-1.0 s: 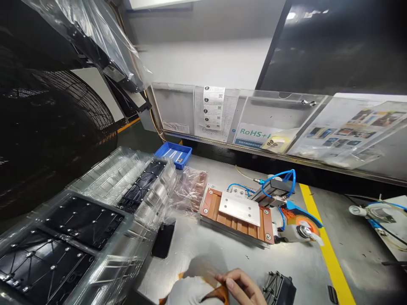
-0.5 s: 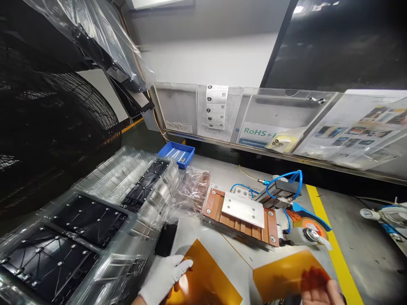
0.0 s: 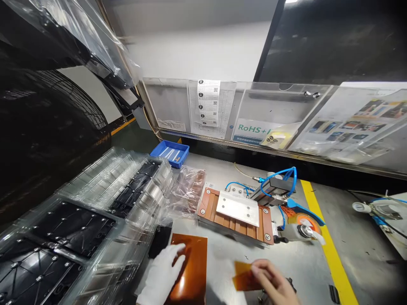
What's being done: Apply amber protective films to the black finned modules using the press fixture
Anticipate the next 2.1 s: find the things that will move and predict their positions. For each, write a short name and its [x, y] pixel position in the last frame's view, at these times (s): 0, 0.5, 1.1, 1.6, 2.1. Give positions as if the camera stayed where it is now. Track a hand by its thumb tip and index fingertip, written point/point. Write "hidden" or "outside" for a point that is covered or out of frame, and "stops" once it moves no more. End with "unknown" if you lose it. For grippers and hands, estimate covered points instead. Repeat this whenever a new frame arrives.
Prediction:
single amber film: [247, 276] [235, 280] [242, 225] [239, 211] [239, 210]
stack of amber films: [188, 270] [192, 250] stops
left hand: [183, 257]/[184, 248] [219, 260]/[215, 266] [220, 211]/[216, 216] [222, 199]/[218, 202] [219, 200]/[216, 201]
right hand: [248, 267]/[247, 272] [244, 258]/[238, 274] [264, 229]/[267, 244] [258, 212]/[261, 222] [256, 212]/[263, 222]

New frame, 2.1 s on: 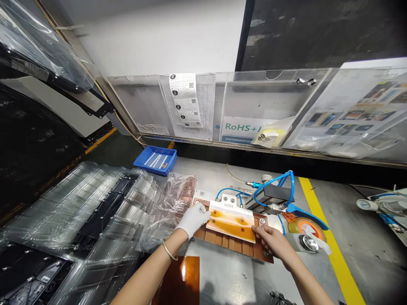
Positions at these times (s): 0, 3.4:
black finned module: [280, 299] [229, 219]
left hand: [209, 213]/[206, 216] [245, 260]/[238, 220]
right hand: [251, 226]/[260, 237] [279, 262]/[275, 244]

